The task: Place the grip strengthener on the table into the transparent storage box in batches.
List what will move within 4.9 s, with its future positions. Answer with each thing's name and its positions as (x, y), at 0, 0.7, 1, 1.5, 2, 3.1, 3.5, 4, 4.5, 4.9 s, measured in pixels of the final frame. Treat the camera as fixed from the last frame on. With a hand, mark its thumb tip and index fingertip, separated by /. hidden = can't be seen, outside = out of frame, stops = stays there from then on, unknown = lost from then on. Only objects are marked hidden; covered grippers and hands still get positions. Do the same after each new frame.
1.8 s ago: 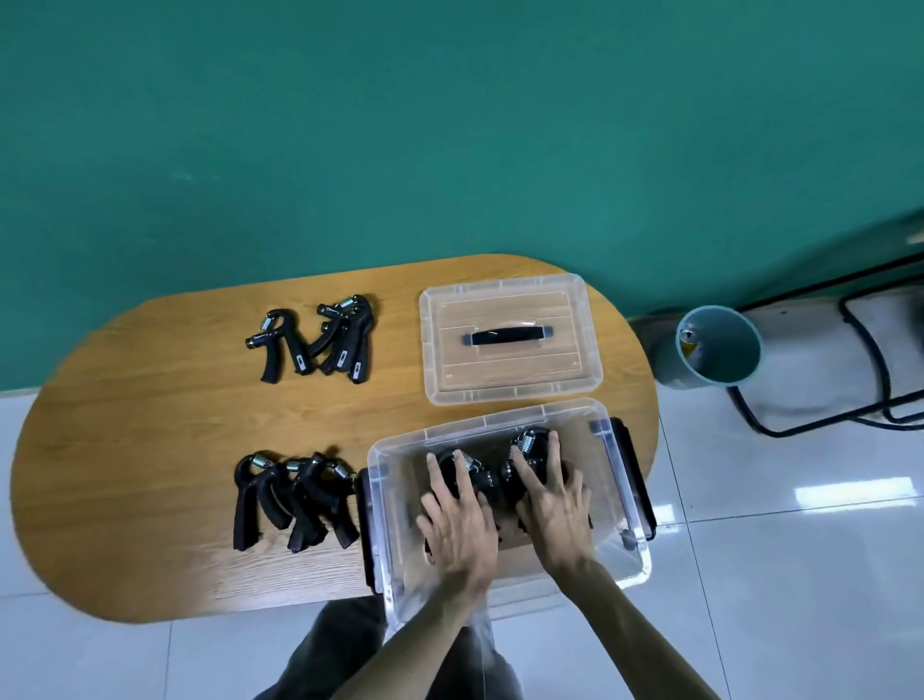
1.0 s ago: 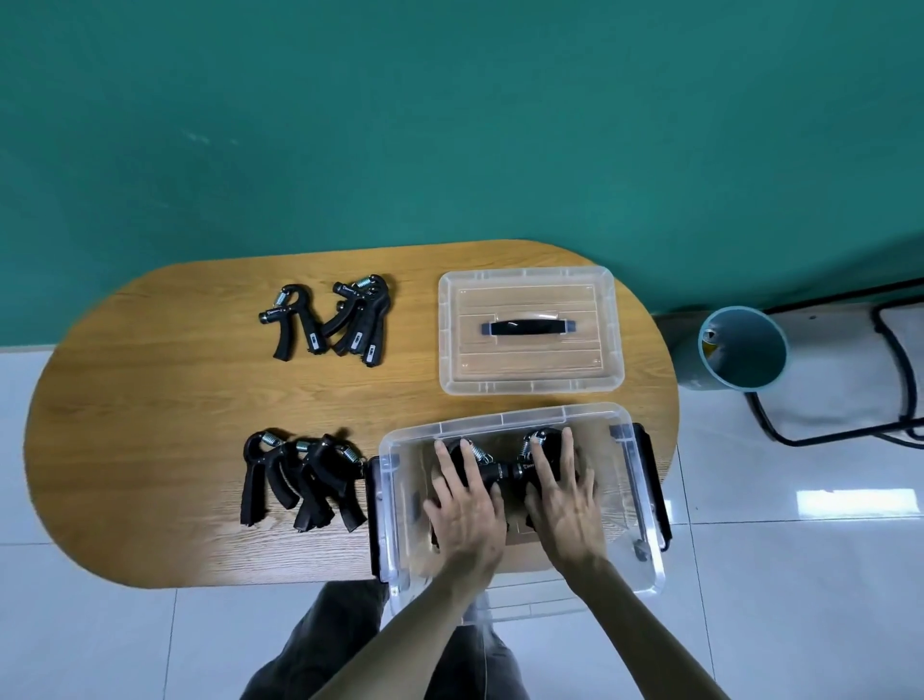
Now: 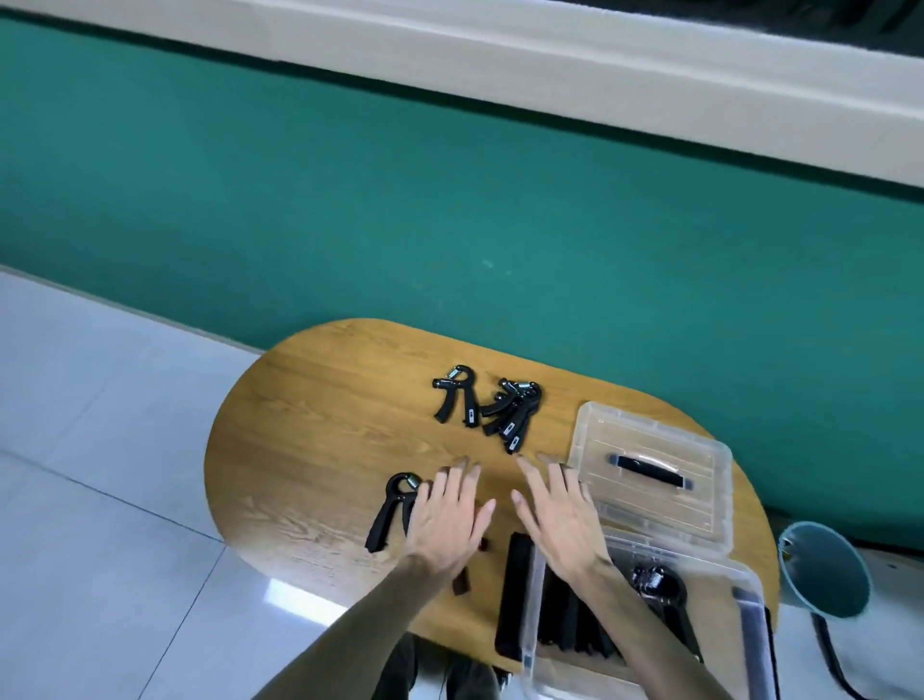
black grip strengthener: (397, 505) (397, 505) (397, 505) (400, 503) (398, 497) (431, 472) (520, 512) (594, 586) (582, 588) (575, 588)
black grip strengthener: (458, 394) (458, 394) (458, 394) (458, 391) (451, 395) (508, 466) (610, 536) (701, 630) (678, 610) (666, 608)
left hand: (492, 499)/(471, 467) (410, 506)/(394, 475) (416, 504)/(394, 470) (416, 501)/(395, 467) (410, 499)/(392, 456) (440, 479)/(421, 425) (541, 522)/(530, 465) (632, 610)/(621, 546) (622, 606)/(610, 549) (621, 605)/(607, 551)
right hand: (519, 492)/(524, 462) (442, 462)/(448, 443) (441, 436)/(451, 420) (434, 404)/(445, 376) (437, 405)/(434, 378) (486, 495)/(490, 443) (584, 568)/(594, 510) (680, 666)/(685, 603) (663, 639)/(664, 585) (650, 637)/(655, 581)

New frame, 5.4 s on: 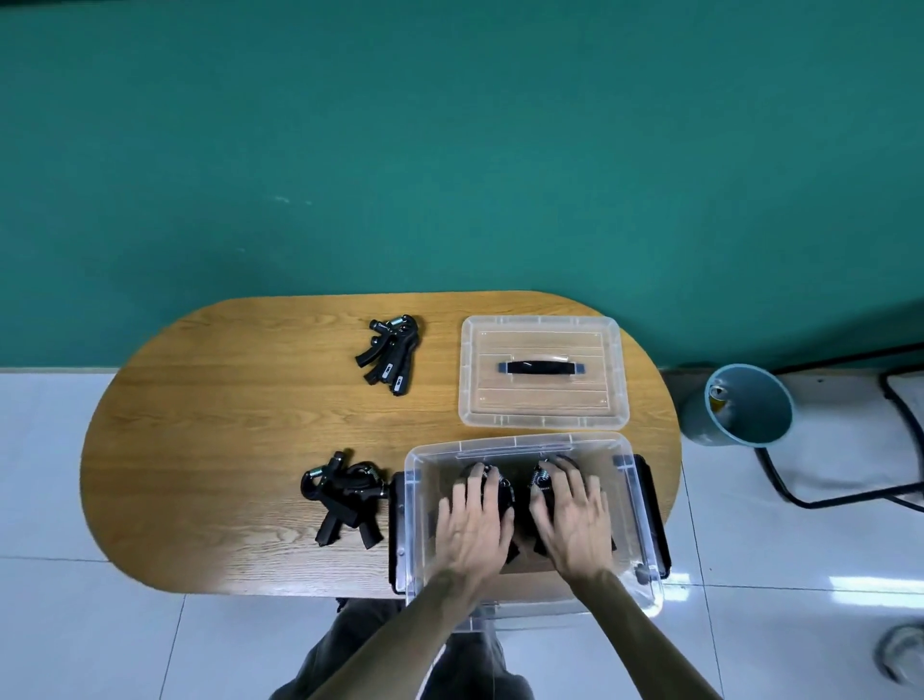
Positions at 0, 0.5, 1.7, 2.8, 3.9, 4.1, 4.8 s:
black grip strengthener: (358, 499) (358, 499) (342, 489) (329, 482) (314, 459) (375, 473) (483, 506)
black grip strengthener: (391, 349) (391, 349) (389, 345) (399, 341) (411, 441) (478, 460) (584, 507)
left hand: (509, 512)/(490, 485) (390, 439)/(379, 411) (355, 462)/(303, 462) (344, 476)/(306, 437) (328, 480)/(291, 420) (390, 496)/(360, 433) (493, 527)/(481, 465)
right hand: (539, 491)/(547, 471) (422, 418)/(435, 403) (354, 367)/(371, 340) (374, 352)/(372, 323) (391, 476)/(378, 423) (454, 500)/(446, 443) (575, 539)/(566, 487)

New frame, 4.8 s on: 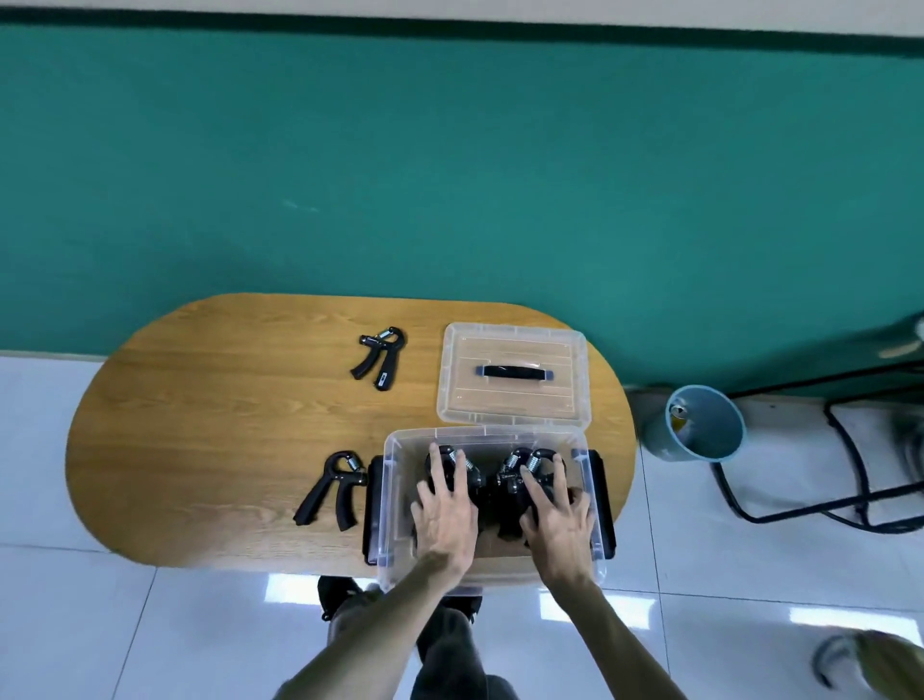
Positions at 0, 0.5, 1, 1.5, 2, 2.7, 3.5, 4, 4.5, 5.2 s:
black grip strengthener: (543, 491) (523, 485) (522, 482) (527, 483) (527, 483) hidden hidden hidden hidden hidden
black grip strengthener: (335, 486) (335, 486) (335, 486) (335, 486) (335, 486) hidden hidden (327, 457) (338, 417) (447, 488)
black grip strengthener: (381, 355) (381, 355) (381, 355) (381, 355) (381, 355) (381, 355) (391, 357) (396, 359) (440, 377) (531, 483)
left hand: (461, 504)/(454, 447) (460, 500)/(452, 447) (468, 493)/(450, 450) (460, 497)/(437, 464) (338, 473)/(318, 461) unknown
right hand: (533, 517)/(528, 471) (514, 513)/(508, 470) (506, 500)/(513, 463) (480, 488)/(486, 463) (395, 422)/(398, 399) (350, 378)/(363, 353) unknown

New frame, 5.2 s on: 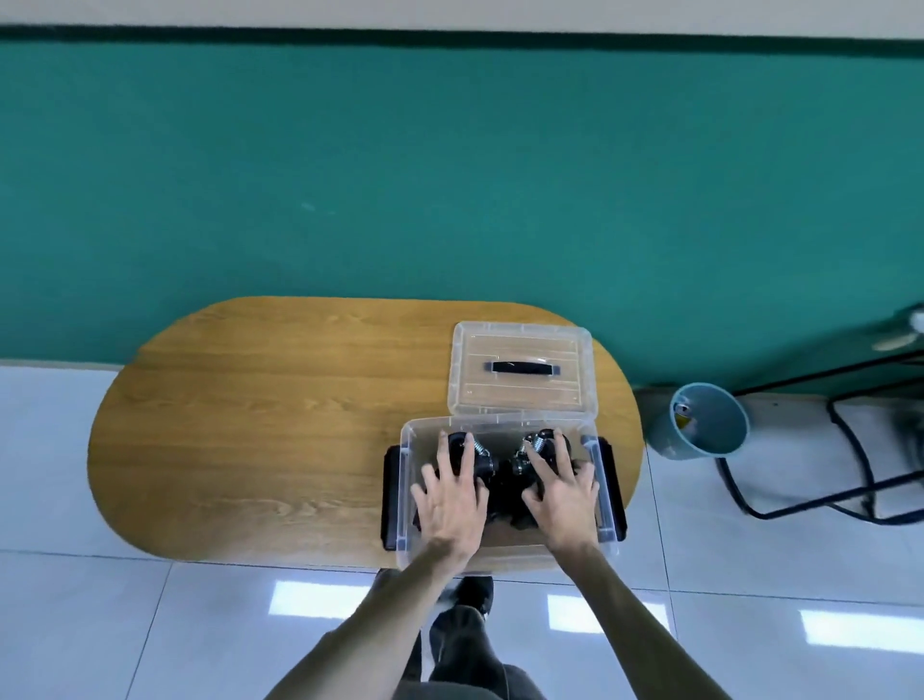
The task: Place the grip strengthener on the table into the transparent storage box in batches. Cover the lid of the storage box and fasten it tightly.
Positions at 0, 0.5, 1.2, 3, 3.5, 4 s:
left hand: (480, 481)/(464, 429) (485, 478)/(469, 432) (496, 460)/(473, 428) (477, 391)/(453, 384) unknown
right hand: (535, 493)/(530, 448) (530, 487)/(529, 447) (519, 459)/(541, 435) unknown

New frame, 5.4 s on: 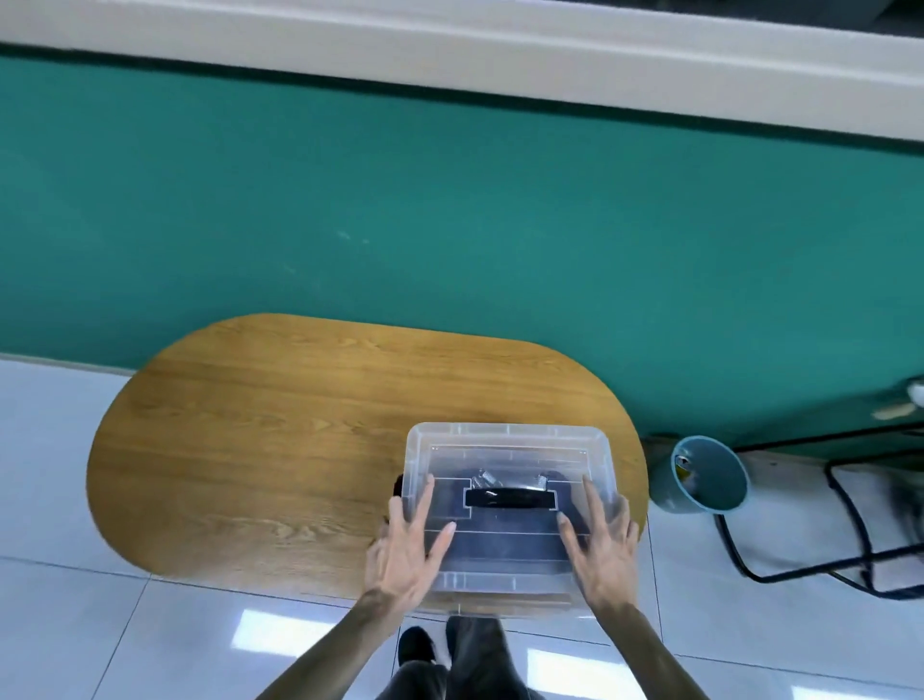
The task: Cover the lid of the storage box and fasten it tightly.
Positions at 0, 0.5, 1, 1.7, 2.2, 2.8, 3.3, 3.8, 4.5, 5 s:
clear box lid with black handle: (510, 501) (513, 526) stops
left hand: (452, 524)/(425, 472) (456, 549)/(432, 497) (458, 526)/(436, 478) (472, 516)/(446, 469) (475, 514)/(445, 468) (481, 508)/(458, 457) (464, 502)/(437, 461) (451, 521)/(419, 469) (449, 524)/(420, 486) (468, 533)/(426, 482)
right hand: (561, 514)/(587, 476) (563, 550)/(590, 506) (564, 535)/(584, 496) (565, 521)/(582, 482) (564, 519)/(582, 482) (568, 505)/(582, 468) (580, 504)/(593, 467) (593, 527)/(606, 479) (583, 540)/(597, 493) (569, 534)/(590, 496)

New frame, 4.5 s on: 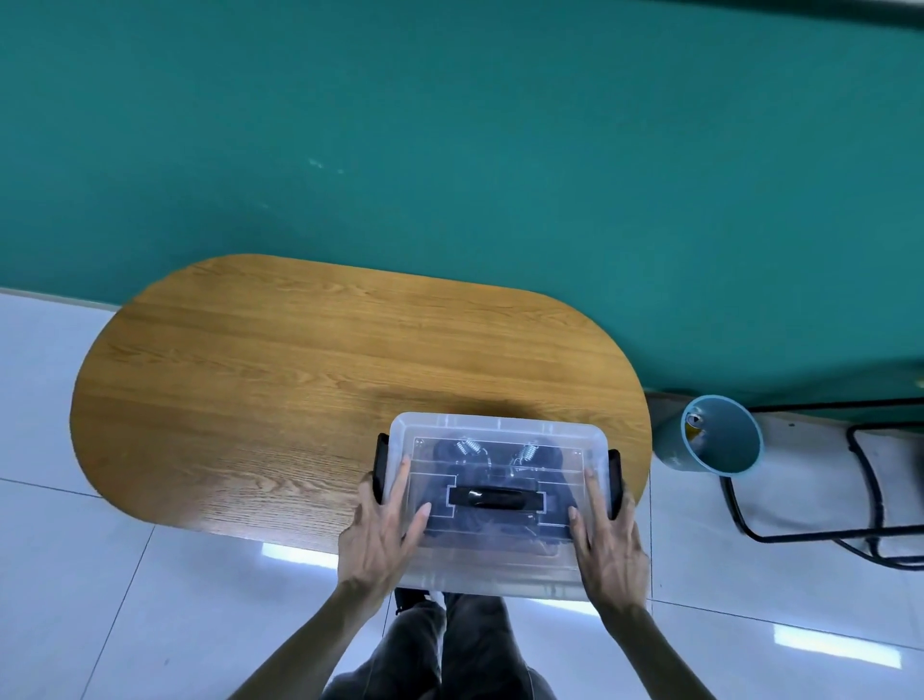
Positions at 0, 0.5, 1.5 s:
left hand: (422, 500)/(395, 456) (443, 509)/(400, 453) (440, 446)/(411, 440)
right hand: (569, 520)/(590, 471) (554, 513)/(581, 473) (560, 464)/(573, 451)

